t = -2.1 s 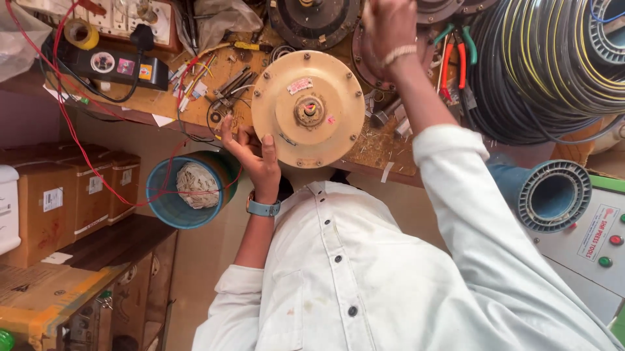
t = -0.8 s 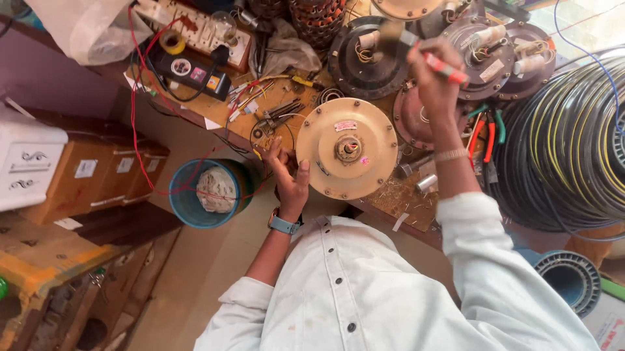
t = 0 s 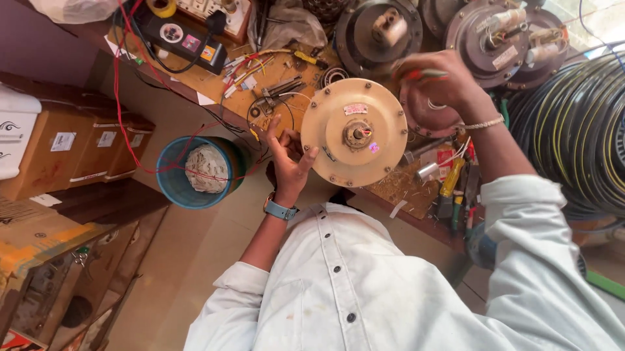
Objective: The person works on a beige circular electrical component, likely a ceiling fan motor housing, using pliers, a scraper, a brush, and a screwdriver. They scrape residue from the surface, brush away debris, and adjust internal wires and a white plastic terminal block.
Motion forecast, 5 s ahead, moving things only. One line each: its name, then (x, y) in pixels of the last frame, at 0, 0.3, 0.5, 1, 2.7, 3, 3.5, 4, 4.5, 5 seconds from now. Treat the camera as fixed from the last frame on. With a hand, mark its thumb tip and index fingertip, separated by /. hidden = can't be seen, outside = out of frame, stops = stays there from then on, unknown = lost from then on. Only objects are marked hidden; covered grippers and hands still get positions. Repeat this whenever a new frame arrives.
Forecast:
paintbrush with red-orange handle: (415, 74) (406, 78) (437, 42) (448, 73) hidden (404, 206) (511, 163) (453, 190) (476, 192) (487, 193)
left hand: (317, 148)/(280, 114) (318, 149)/(279, 115) (316, 149)/(277, 114) (314, 154)/(279, 114) (286, 149)/(302, 144) (266, 150)/(290, 153) (241, 121)/(275, 120) (249, 100)/(279, 103) (221, 111)/(253, 109) (297, 121)/(311, 128)
right hand: (407, 81)/(398, 71) (393, 82)/(395, 74) (432, 45)/(435, 38) (438, 58)/(442, 69) (322, 100)/(323, 88) (401, 220)/(387, 192) (508, 172)/(513, 165) (432, 169)/(433, 164) (499, 191)/(490, 188) (505, 199)/(491, 193)

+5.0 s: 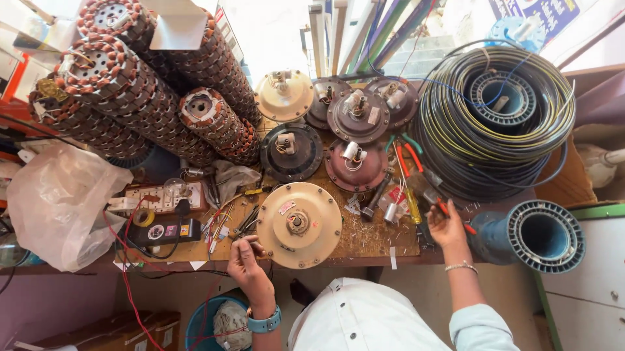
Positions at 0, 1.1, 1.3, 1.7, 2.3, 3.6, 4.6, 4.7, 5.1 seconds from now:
paintbrush with red-orange handle: (436, 201) (419, 198) (422, 197) (424, 196) hidden hidden hidden hidden hidden
green-handled screwdriver: hidden (327, 202) (327, 202) (327, 202) (327, 202) (340, 239) (252, 245) (251, 241) (251, 228)
left hand: (241, 244)/(256, 242) (278, 230)/(281, 229) (278, 226)/(280, 225) (287, 222)/(287, 224) (289, 239)/(286, 236) (172, 230)/(183, 230) (232, 244)/(237, 245) (246, 244)/(247, 245) (244, 241)/(247, 242)
right hand: (451, 197)/(438, 199) (418, 205)/(413, 203) (412, 209)/(409, 207) (423, 210)/(417, 209) (341, 220)/(331, 209) (323, 239)/(334, 226) (253, 237)/(251, 222) (249, 235)/(249, 219) (252, 226)/(252, 215)

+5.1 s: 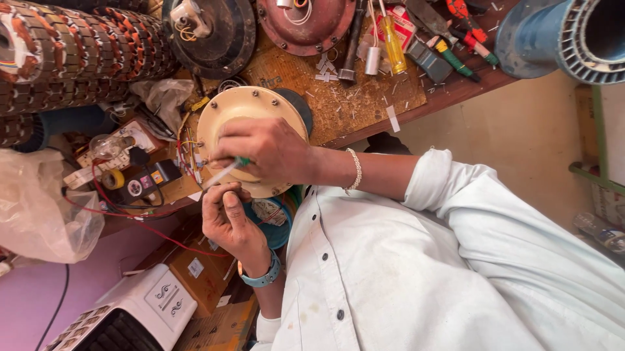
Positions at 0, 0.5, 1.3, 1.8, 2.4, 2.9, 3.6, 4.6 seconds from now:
green-handled screwdriver: (232, 167) (327, 49) (382, 112) (368, 101) (357, 103) (336, 125) (311, 151) (284, 150)
bunch of coloured motor lead wires: (259, 144) (259, 144) (259, 144) (244, 165) (233, 176) (233, 170) stops
left hand: (229, 193)/(236, 187) (264, 170)/(243, 156) (243, 171)/(217, 139) (268, 157)/(244, 142) (267, 176)/(235, 146) (255, 160)/(247, 150) (248, 172)/(241, 140) (251, 167)/(249, 145)
right hand: (230, 167)/(221, 155) (318, 26)/(330, 45) (375, 108)/(370, 76) (372, 110)/(367, 94) (362, 112)/(358, 97) (338, 129)/(336, 120) (309, 161)/(307, 146) (287, 160)/(280, 147)

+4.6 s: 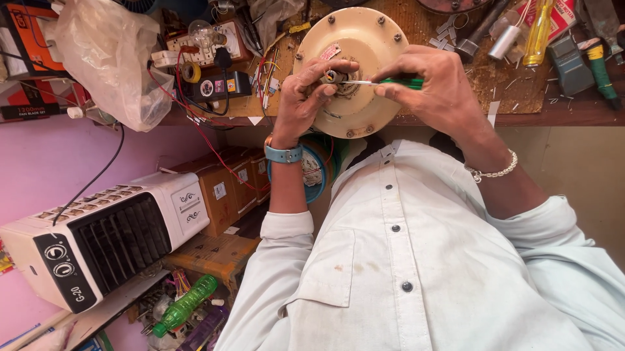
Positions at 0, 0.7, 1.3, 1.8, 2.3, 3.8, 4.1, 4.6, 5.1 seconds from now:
green-handled screwdriver: (379, 83) (362, 102) (368, 102) (365, 95) (365, 88) (378, 94) (379, 83) (372, 88) (355, 102)
bunch of coloured motor lead wires: (330, 77) (332, 77) (326, 79) (330, 75) (329, 79) (338, 90) stops
left hand: (341, 86)/(348, 63) (341, 80)/(339, 63) (337, 79)/(332, 65) (318, 78)/(271, 40) (336, 54)/outside (332, 83)/(326, 69) (334, 87)/(335, 70) (331, 85)/(334, 68) (333, 81)/(333, 67)
right hand: (380, 92)/(378, 76) (366, 114)/(359, 81) (372, 111)/(362, 87) (374, 99)/(359, 79) (367, 93)/(380, 39) (376, 103)/(374, 84) (379, 92)/(375, 75) (371, 96)/(367, 76) (361, 113)/(350, 85)

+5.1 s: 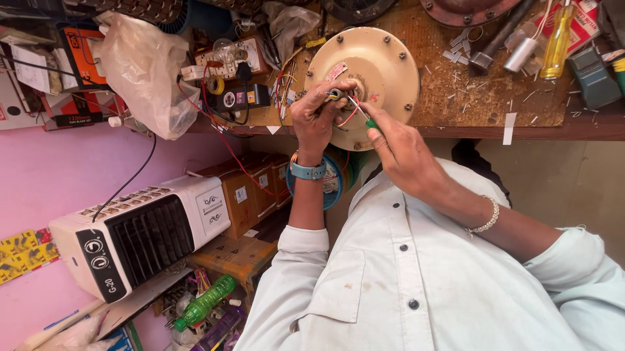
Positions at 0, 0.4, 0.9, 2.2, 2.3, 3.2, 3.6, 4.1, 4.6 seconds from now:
green-handled screwdriver: (366, 118) (369, 118) (369, 112) (367, 90) (371, 88) (396, 117) (384, 110) (372, 128) (364, 134)
bunch of coloured motor lead wires: (348, 107) (349, 108) (349, 106) (338, 84) (343, 81) (354, 99) (351, 121) stops
left hand: (345, 98)/(345, 84) (345, 99)/(345, 86) (343, 98)/(341, 84) (329, 89)/(307, 55) (334, 79)/(301, 35) (352, 106)/(339, 93) (338, 113)/(335, 99) (342, 116)/(343, 98) (338, 109)/(335, 94)
right hand: (371, 129)/(361, 102) (377, 133)/(364, 107) (380, 131)/(369, 97) (371, 105)/(367, 81) (371, 97)/(367, 70) (402, 122)/(399, 107) (385, 120)/(381, 102) (371, 133)/(368, 117) (367, 142)/(354, 132)

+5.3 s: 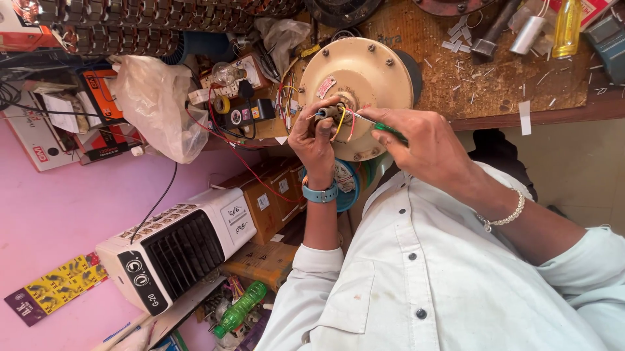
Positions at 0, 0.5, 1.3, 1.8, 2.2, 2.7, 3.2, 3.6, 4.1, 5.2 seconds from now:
green-handled screwdriver: (376, 125) (376, 119) (364, 134) (371, 114) (502, 0) outside (571, 42) (497, 95) (567, 7) outside
white plastic terminal block: hidden hidden hidden hidden outside outside (566, 8) (475, 115) (467, 121) (351, 169)
bunch of coloured motor lead wires: (345, 122) (343, 126) (352, 112) (350, 100) (355, 85) stops
left hand: (328, 118)/(324, 100) (335, 123)/(333, 99) (340, 116)/(332, 104) (331, 100)/(297, 63) (336, 72)/(322, 59) (282, 88)/(307, 77) (385, 158)/(387, 145) (479, 125)/(492, 90) (489, 151)/(468, 109) (334, 182)/(343, 152)
right hand: (377, 135)/(363, 108) (378, 130)/(359, 108) (366, 139)/(351, 135) (369, 124)/(364, 91) outside outside outside/(571, 2) (486, 93)/(476, 101) (563, 10)/outside outside

